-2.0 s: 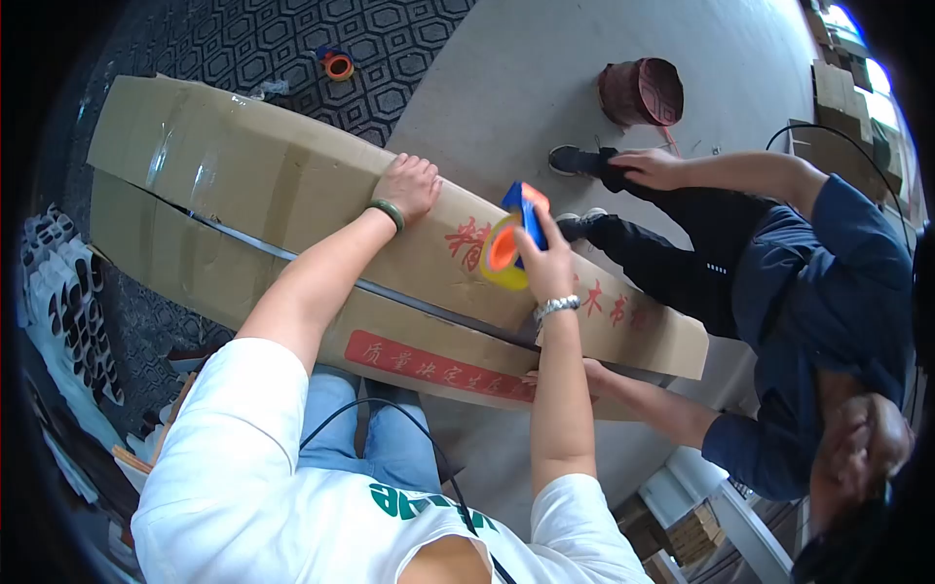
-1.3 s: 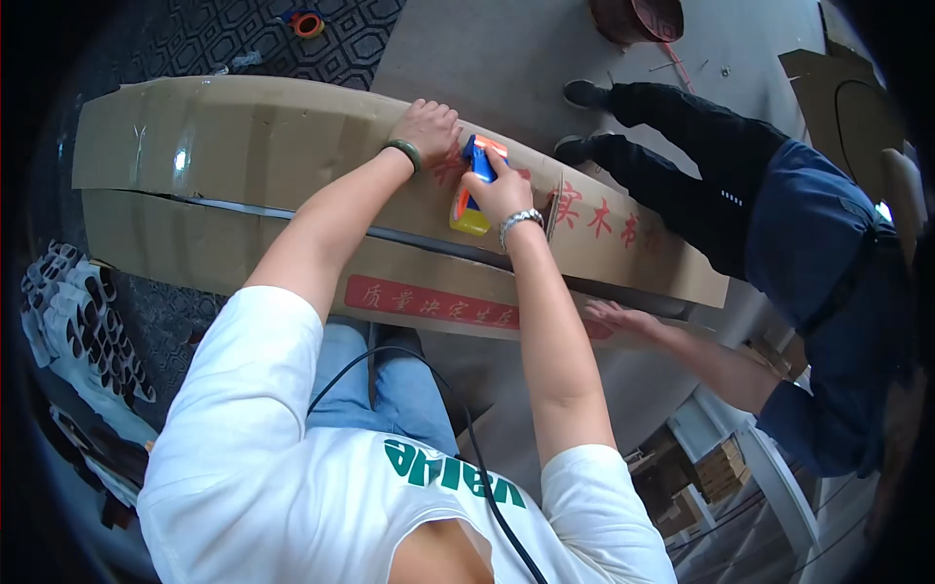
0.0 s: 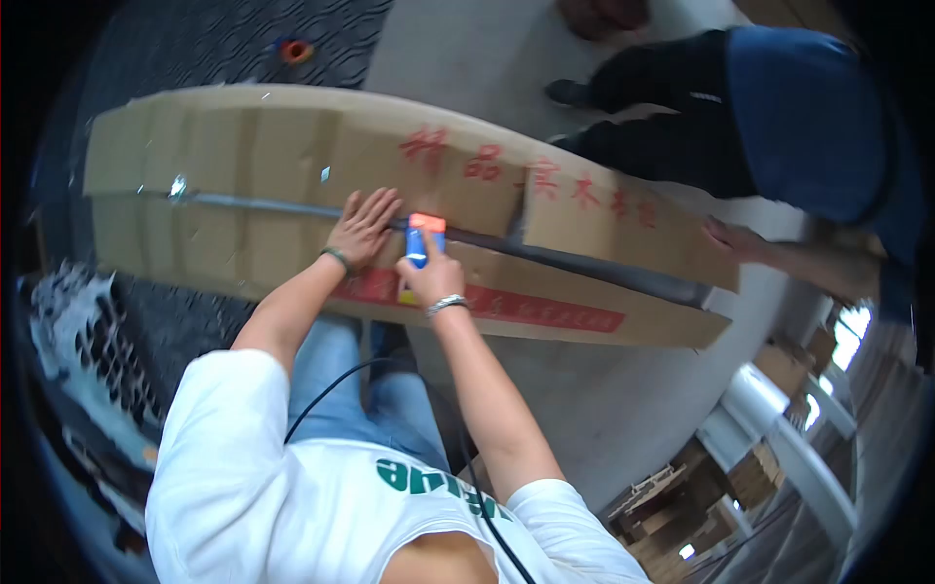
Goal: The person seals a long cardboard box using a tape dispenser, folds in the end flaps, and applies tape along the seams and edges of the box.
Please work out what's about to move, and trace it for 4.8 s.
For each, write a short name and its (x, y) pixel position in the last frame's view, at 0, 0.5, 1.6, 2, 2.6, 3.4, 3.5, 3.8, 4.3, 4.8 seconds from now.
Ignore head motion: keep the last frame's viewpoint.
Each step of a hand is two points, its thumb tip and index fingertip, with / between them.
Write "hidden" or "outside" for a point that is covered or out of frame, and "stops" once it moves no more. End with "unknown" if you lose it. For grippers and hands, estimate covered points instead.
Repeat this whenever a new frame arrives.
left hand: (384, 232)/(396, 199) (381, 231)/(393, 201) (354, 282)/(344, 243) (336, 255)/(306, 220) (329, 247)/(303, 222) (330, 255)/(304, 219) (331, 254)/(305, 218) (349, 260)/(323, 223) (375, 320)/(394, 274) (378, 307)/(387, 266)

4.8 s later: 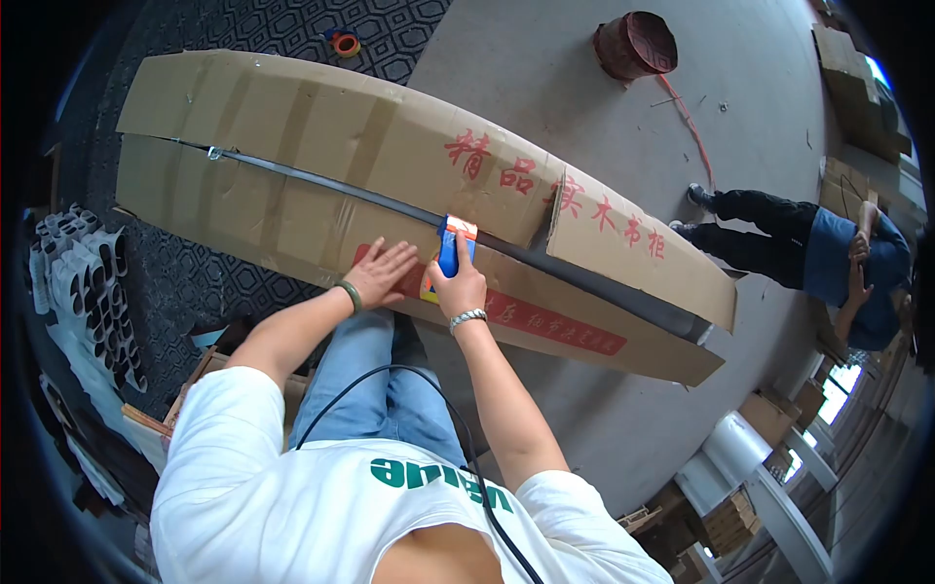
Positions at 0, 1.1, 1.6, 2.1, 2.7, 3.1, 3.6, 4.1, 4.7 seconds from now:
left hand: (398, 297)/(415, 258) (335, 197)/(316, 176) (335, 210)/(320, 173) (325, 204)/(314, 172) (195, 188)/(169, 182) (242, 174)/(222, 166) (241, 189)/(244, 167) (253, 191)/(234, 168) (258, 194)/(233, 173)

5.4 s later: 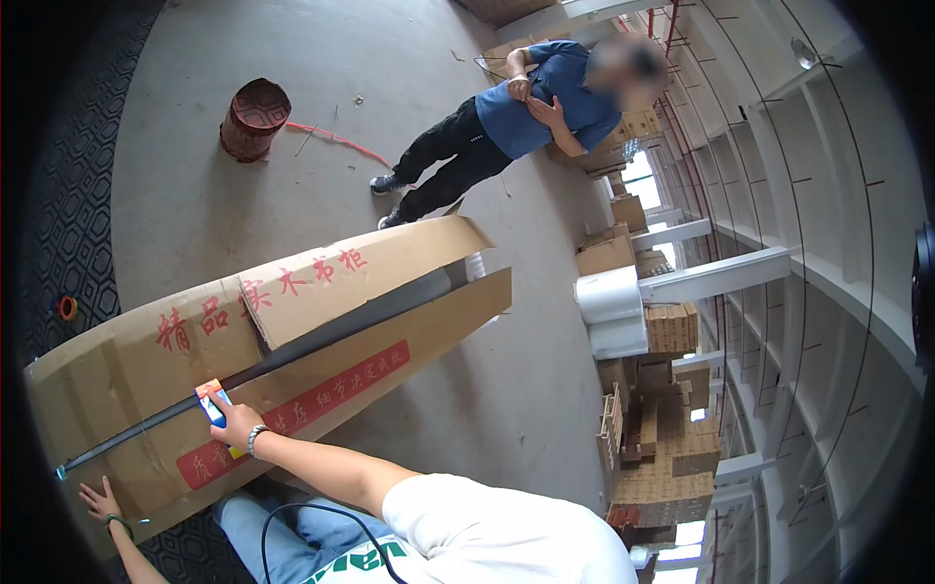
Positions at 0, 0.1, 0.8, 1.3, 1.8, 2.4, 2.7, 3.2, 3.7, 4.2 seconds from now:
blue and orange tape dispenser with yellow tape roll: (216, 409) (216, 409) (218, 408) (219, 408) (220, 409) (219, 412) (218, 410) (216, 410) (241, 450) (289, 509)

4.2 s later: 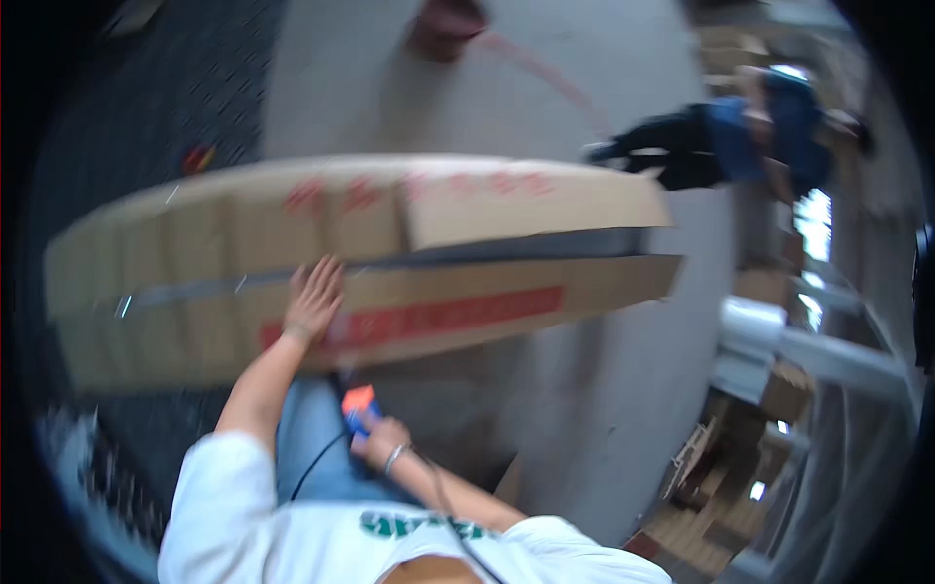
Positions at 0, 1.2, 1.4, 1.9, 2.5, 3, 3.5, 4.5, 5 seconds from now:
blue and orange tape dispenser with yellow tape roll: (361, 415) (425, 408) (457, 358) (464, 183) (431, 173) (418, 156) (427, 180) (414, 198) (431, 321)
left hand: (338, 298)/(342, 269) (363, 332)/(364, 291) (384, 261)/(378, 225) (370, 160)/(358, 156) (382, 154)/(371, 165) (378, 146)/(374, 156) (421, 150)/(419, 164) (408, 136)/(409, 156) (430, 154)/(414, 159)
right hand: (360, 445)/(363, 416) (424, 402)/(440, 384) (457, 363)/(479, 338) (461, 197)/(476, 166) (435, 169)/(443, 147) (422, 168)/(431, 133) (429, 206)/(436, 162) (406, 212)/(422, 179) (422, 340)/(432, 301)

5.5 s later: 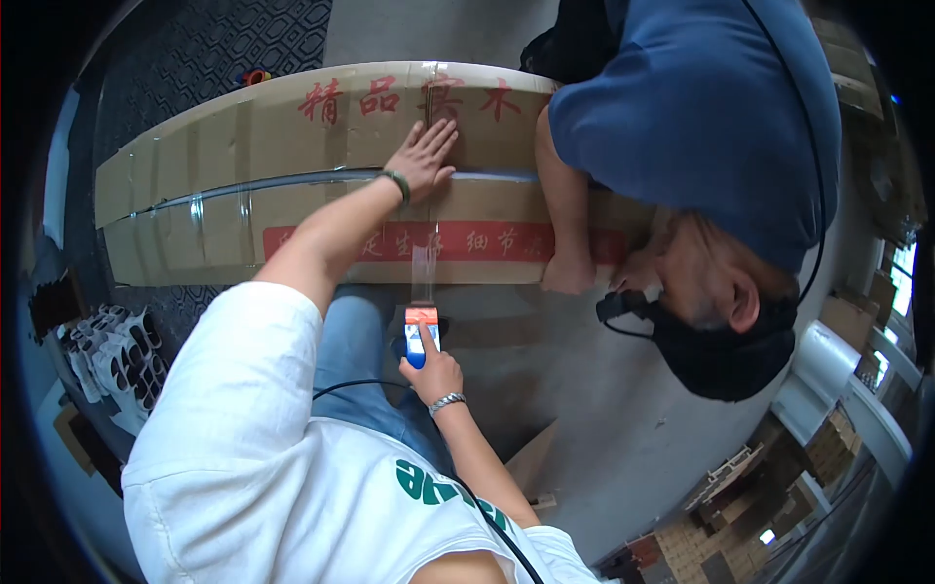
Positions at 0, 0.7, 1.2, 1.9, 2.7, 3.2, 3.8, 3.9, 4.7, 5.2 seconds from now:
blue and orange tape dispenser with yellow tape roll: (419, 337) (438, 305) (486, 357) (494, 269) (563, 56) (561, 87) (579, 111) (581, 107) (581, 124) (585, 110)
left hand: (449, 166)/(452, 129) (444, 286)/(461, 239) (247, 164)/(224, 142) (508, 68)/(492, 74) (507, 65)/(499, 69) (517, 68)/(507, 73) (531, 66)/(532, 87) (551, 76)/(553, 102) (587, 77)/(565, 110) (570, 77)/(566, 83)
right hand: (408, 360)/(427, 323) (422, 292)/(433, 282) (479, 365)/(494, 337) (494, 294)/(510, 253) (560, 54)/(576, 41) (552, 75)/(560, 68) (566, 134)/(581, 98) (570, 135)/(587, 92) (571, 157)/(587, 110) (571, 144)/(593, 99)

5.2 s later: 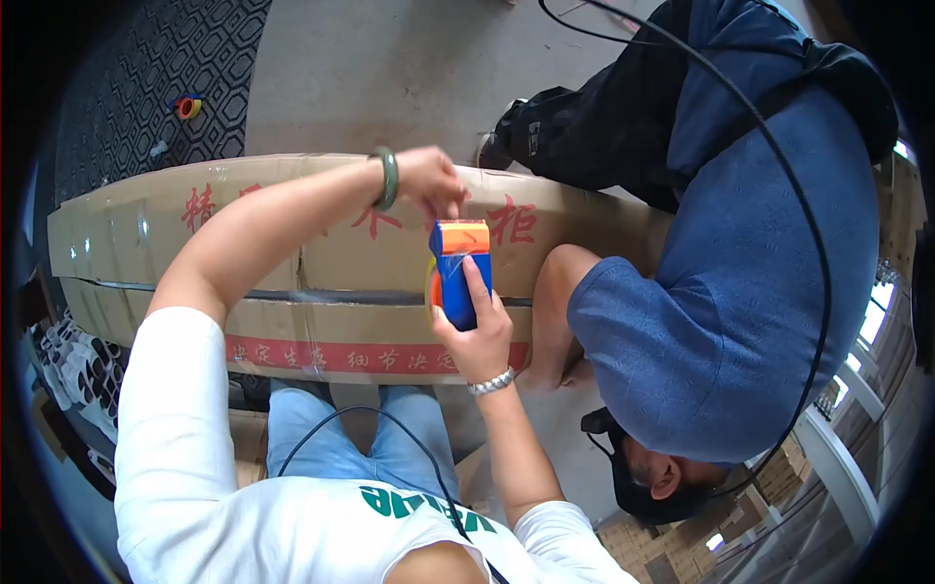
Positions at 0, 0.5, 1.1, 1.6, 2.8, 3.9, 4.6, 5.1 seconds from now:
blue and orange tape dispenser with yellow tape roll: (459, 272) (435, 288) (426, 367) (421, 397) (476, 440) (569, 245) (551, 325) (503, 434)
left hand: (464, 193)/(456, 205) (449, 136)/(430, 144) (456, 182)/(435, 180) (450, 207)/(433, 206) (456, 178)/(439, 168) (556, 178)/(531, 188) (574, 198)/(544, 193) (564, 211)/(545, 195)
right hand: (435, 316)/(468, 263) (425, 306)/(444, 264) (413, 398)/(430, 360) (406, 429)/(421, 395) (469, 448)/(477, 417) (566, 237)/(571, 210) (544, 337)/(552, 305) (496, 450)/(500, 426)

